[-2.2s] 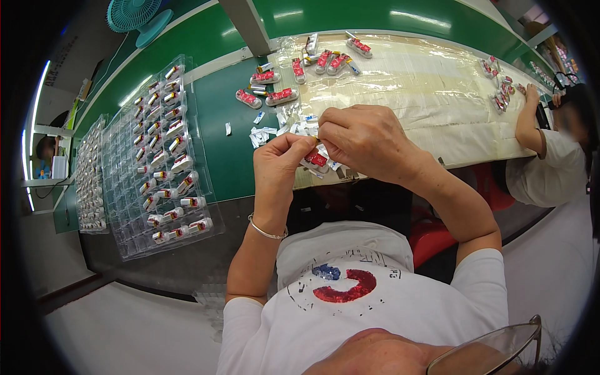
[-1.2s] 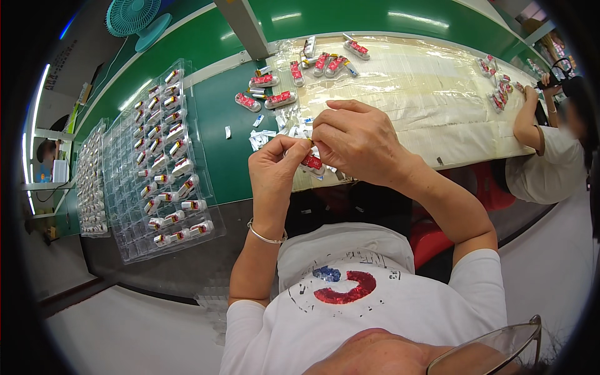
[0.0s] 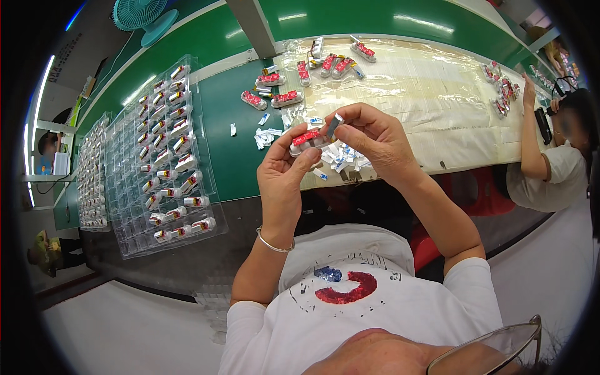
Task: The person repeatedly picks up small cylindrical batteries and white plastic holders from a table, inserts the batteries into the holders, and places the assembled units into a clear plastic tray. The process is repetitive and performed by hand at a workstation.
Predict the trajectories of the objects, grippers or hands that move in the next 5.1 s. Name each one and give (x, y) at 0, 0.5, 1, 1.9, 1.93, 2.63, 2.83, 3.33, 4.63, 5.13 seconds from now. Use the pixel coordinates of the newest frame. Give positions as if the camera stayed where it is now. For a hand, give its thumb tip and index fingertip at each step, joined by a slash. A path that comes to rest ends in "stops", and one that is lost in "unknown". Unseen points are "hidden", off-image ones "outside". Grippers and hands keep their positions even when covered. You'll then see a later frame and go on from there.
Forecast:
white holder with red label and attached battery: (307, 141) (307, 141) (301, 148) (306, 152) (306, 152) (329, 156) (346, 154) (357, 161) (293, 156) (147, 212)
left hand: (315, 150)/(304, 127) (312, 153)/(295, 127) (309, 157)/(296, 129) (310, 160)/(300, 132) (310, 160)/(300, 132) (313, 167)/(300, 141) (311, 171)/(299, 147) (314, 173)/(304, 155) (306, 164)/(298, 142) (164, 209)/(159, 201)
right hand: (337, 132)/(327, 121) (329, 142)/(323, 124) (320, 156)/(312, 138) (325, 158)/(309, 139) (325, 158)/(309, 139) (323, 165)/(314, 142) (329, 172)/(322, 140) (330, 173)/(324, 142) (315, 156)/(306, 130) (349, 89)/(340, 75)

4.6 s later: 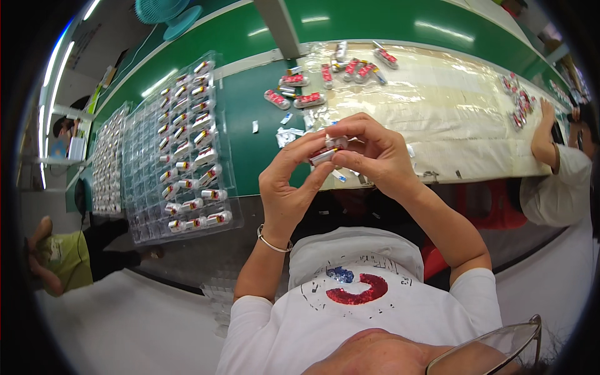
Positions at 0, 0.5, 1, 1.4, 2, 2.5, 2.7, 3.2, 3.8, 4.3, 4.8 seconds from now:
white holder with red label and attached battery: (325, 153) (169, 196) (160, 229) (173, 205) (166, 226) stops
white holder with red label and attached battery: (364, 72) (364, 72) (364, 72) (370, 72) (335, 155) (326, 168) (328, 170) (327, 172) (327, 173) stops
left hand: (330, 164)/(323, 142) (183, 197)/(177, 189) (161, 230)/(157, 224) (171, 209)/(168, 197) (344, 131)/(346, 117) (328, 142)/(337, 142) (331, 144)/(339, 148) (328, 144)/(335, 146) stops
right hand: (339, 157)/(332, 131) (374, 95)/(366, 81) (383, 83)/(381, 69) (377, 78)/(383, 66) (357, 139)/(355, 125) (350, 147)/(350, 138) (351, 152)/(357, 145) (349, 153)/(359, 148) (344, 148)/(353, 144) (349, 149)/(349, 143) (349, 152)/(352, 146)

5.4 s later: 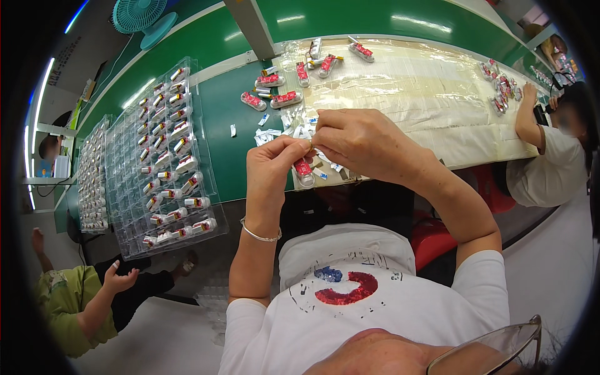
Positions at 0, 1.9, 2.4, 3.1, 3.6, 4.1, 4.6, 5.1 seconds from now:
white holder with red label and attached battery: (304, 172) (308, 172) (307, 164) (305, 147) (298, 140) (295, 141) (295, 142) (297, 146)
left hand: (303, 143)/(310, 144) (301, 144)/(306, 148) (298, 137)/(309, 133) (316, 154)/(305, 121) (303, 151)/(293, 131) (298, 147)/(287, 131) (302, 149)/(286, 127) (303, 151)/(288, 125)
right hand: (325, 148)/(329, 143) (316, 139)/(322, 139) (342, 130)/(330, 119) (320, 122)/(315, 112) (323, 128)/(316, 114) (319, 132)/(313, 123) (315, 148)/(308, 132) (318, 150)/(307, 132)

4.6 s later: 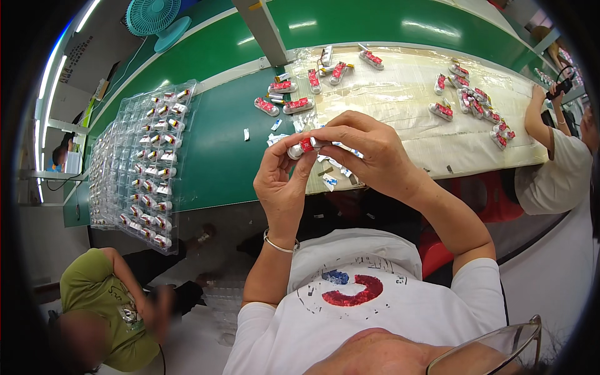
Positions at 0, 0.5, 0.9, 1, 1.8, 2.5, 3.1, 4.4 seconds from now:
white holder with red label and attached battery: (305, 146) (306, 150) (304, 151) (304, 151) (306, 146) (312, 151) (261, 153) (207, 153)
white holder with red label and attached battery: (298, 105) (298, 105) (298, 105) (298, 105) (298, 105) (298, 105) (298, 105) (310, 148)
left hand: (311, 153)/(297, 132) (313, 156)/(299, 129) (312, 158)/(299, 133) (311, 158)/(298, 133) (291, 156)/(289, 135) (307, 163)/(307, 145) (259, 160)/(253, 152) (295, 132)/(310, 125)
right hand: (324, 153)/(317, 137) (328, 155)/(316, 137) (323, 158)/(316, 141) (323, 157)/(315, 142) (323, 160)/(314, 120) (321, 155)/(313, 135) (310, 153)/(301, 128) (317, 132)/(302, 114)

